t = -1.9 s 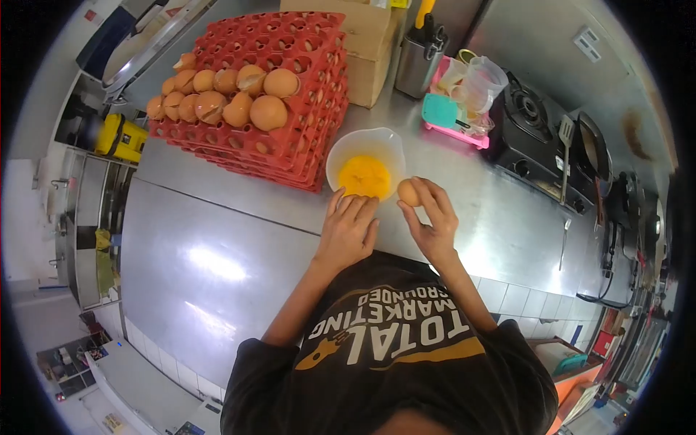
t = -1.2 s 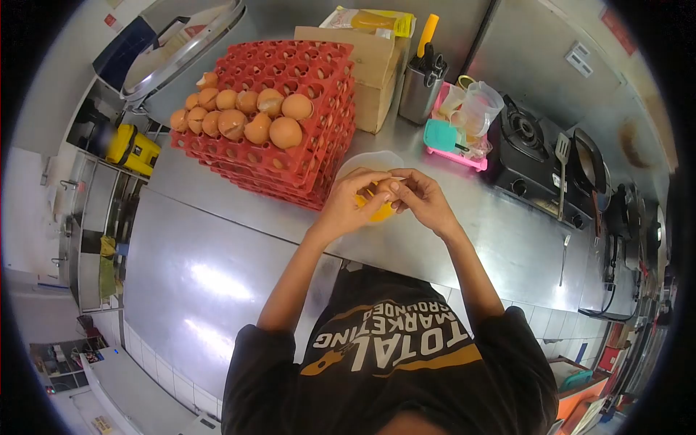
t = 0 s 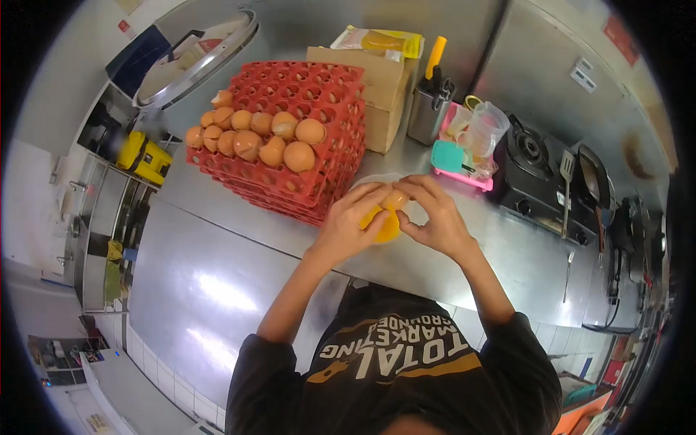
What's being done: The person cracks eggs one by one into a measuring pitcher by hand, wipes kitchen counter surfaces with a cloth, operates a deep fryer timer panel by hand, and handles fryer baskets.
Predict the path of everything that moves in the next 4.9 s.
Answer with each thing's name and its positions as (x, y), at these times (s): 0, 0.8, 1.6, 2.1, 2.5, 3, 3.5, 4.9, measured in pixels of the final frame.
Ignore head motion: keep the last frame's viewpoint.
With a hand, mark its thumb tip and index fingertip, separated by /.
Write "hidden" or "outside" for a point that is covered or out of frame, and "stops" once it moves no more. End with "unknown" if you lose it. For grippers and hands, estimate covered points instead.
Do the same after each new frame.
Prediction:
brown egg: (394, 199) (283, 309) (283, 309) (283, 309) (283, 309) (283, 309) hidden hidden
red plastic egg tray: (285, 122) (279, 118) (244, 119) (215, 296) (264, 299) (281, 302) hidden hidden
left hand: (383, 213)/(387, 187) (203, 124)/(199, 117) (174, 179)/(179, 183) (180, 344)/(184, 344) (242, 333)/(241, 328) (238, 307)/(228, 299) (515, 351)/(527, 341) (618, 377)/(621, 377)
right hand: (403, 213)/(397, 185) (332, 59)/(342, 56) (289, 37)/(306, 52) (240, 253)/(245, 237) (289, 269)/(290, 256) (364, 318)/(369, 299) (507, 389)/(515, 382) outside

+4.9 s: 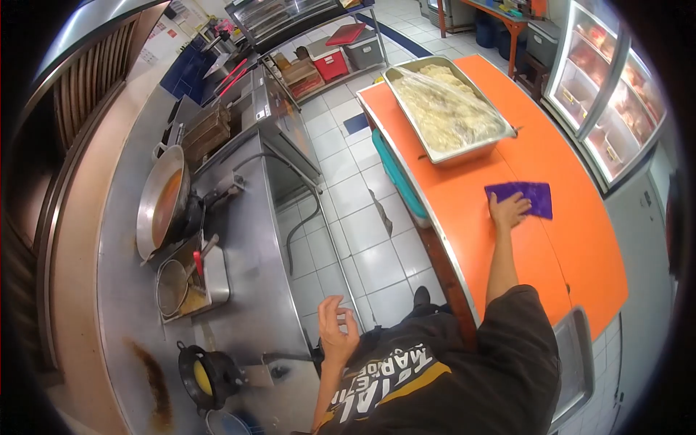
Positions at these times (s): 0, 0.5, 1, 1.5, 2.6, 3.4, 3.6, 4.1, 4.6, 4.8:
purple cloth: (522, 200) (450, 199) (278, 115) (282, 72) (256, 75) (271, 97) (255, 121) (240, 216) (244, 254) (250, 251)
left hand: (346, 313)/(341, 297) (347, 185)/(344, 171) (293, 111)/(301, 108) (287, 73)/(287, 71) (263, 78)/(258, 84) (280, 75)/(278, 91) (292, 87)/(290, 101) (310, 157)/(311, 170) (303, 245)/(307, 247) (289, 249)/(293, 248)
right hand: (495, 195)/(521, 195) (449, 196)/(454, 200) (308, 115)/(305, 122) (300, 71)/(300, 75) (257, 80)/(261, 82) (260, 106)/(271, 110) (246, 125)/(254, 134) (258, 226)/(243, 228) (261, 254)/(246, 256) (259, 203)/(245, 201)

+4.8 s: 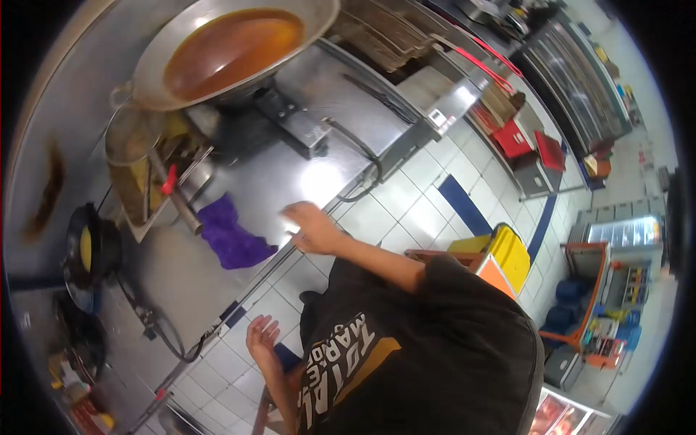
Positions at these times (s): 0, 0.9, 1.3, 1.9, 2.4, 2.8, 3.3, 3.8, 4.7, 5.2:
left hand: (257, 322)/(262, 314) (450, 140)/(442, 124) (451, 139)/(438, 121) (453, 137)/(439, 120) (452, 133)/(439, 118) (452, 131)/(439, 118) (453, 130)/(439, 119) (455, 134)/(438, 119) (447, 143)/(420, 120) (282, 347)/(266, 335)
right hand: (294, 235)/(286, 212) (450, 128)/(445, 115) (450, 125)/(443, 115) (451, 132)/(443, 118) (456, 131)/(449, 119) (457, 132)/(450, 121) (458, 133)/(451, 123) (458, 136)/(451, 125) (395, 121)/(376, 151) (254, 310)/(269, 329)

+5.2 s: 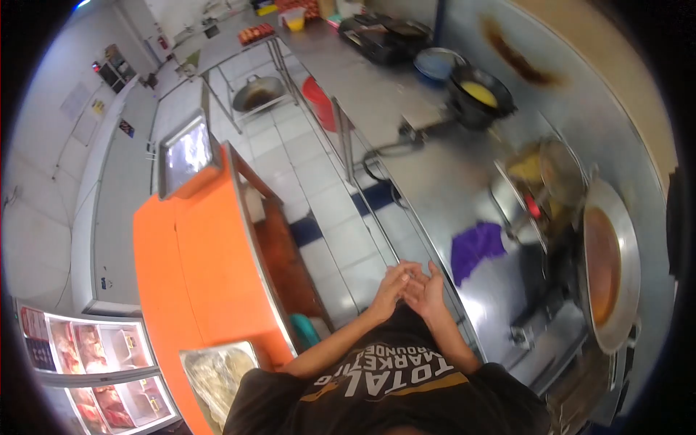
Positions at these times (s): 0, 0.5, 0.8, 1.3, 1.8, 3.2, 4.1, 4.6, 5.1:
left hand: (406, 277)/(414, 263) (302, 147)/(307, 148) (259, 104)/(264, 104) (245, 57)/(249, 57) (242, 49)/(243, 50) (244, 30)/(240, 27) (244, 23)/(242, 23) (250, 20)/(250, 18) (265, 21)/(267, 19)
right hand: (432, 258)/(402, 261) (353, 116)/(346, 123) (296, 58)/(296, 56) (281, 32)/(283, 29) (280, 3)/outside outside outside outside outside

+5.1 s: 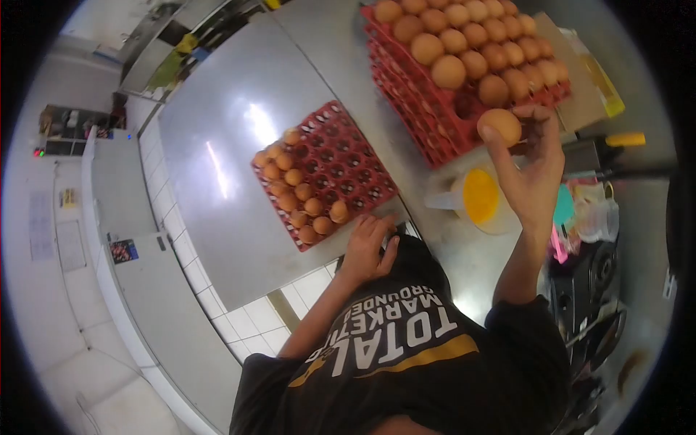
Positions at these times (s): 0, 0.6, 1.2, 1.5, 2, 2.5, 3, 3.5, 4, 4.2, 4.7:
brown egg: (499, 128) (513, 236) (514, 239) (512, 235) (515, 208) (506, 198) (511, 201) (511, 205) (455, 189) (366, 184) (329, 199)
left hand: (393, 238)/(394, 215) (441, 253)/(456, 237) (453, 247)/(476, 222) (455, 247)/(477, 223) (508, 221)/(519, 190) (500, 205)/(501, 186) (499, 208)/(503, 186) (491, 210)/(511, 189) (457, 202)/(455, 170) (370, 196)/(365, 172) (326, 204)/(327, 182)
right hand: (493, 126)/(505, 110) (503, 238)/(523, 226) (501, 240)/(519, 226) (500, 238)/(517, 223) (520, 207)/(520, 191) (504, 210)/(515, 191) (507, 217)/(517, 193) (507, 221)/(516, 199) (464, 202)/(474, 176) (461, 172)/(474, 142) (464, 96)/(482, 66)

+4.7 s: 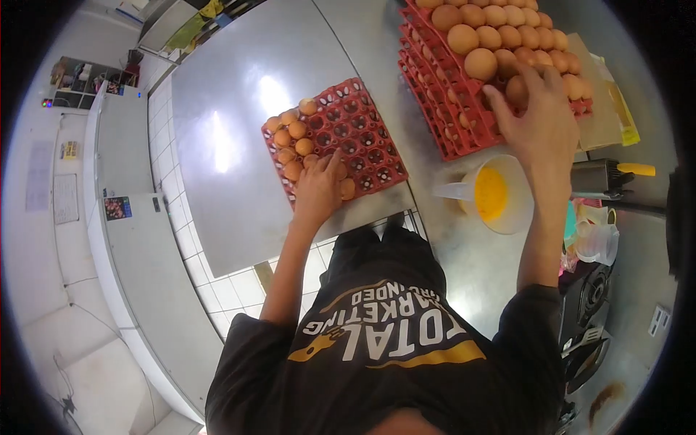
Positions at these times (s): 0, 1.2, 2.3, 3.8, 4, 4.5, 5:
brown egg: (518, 91) (514, 232) (523, 205) (349, 145) (328, 150) (335, 152) (345, 155)
brown egg: (481, 64) (481, 64) (481, 64) (481, 64) (481, 64) (499, 80) (540, 116)
left hand: (334, 178)/(338, 156) (473, 229)/(492, 221) (512, 209)/(519, 192) (360, 157)/(350, 135) (331, 153)/(324, 141) (347, 151)/(346, 138) (426, 183)/(433, 168)
right hand: (495, 88)/(516, 64) (507, 235)/(527, 224) (518, 219)/(533, 202) (442, 153)/(455, 127) (491, 87)/(510, 66) (490, 85)/(515, 62) (535, 128)/(557, 109)

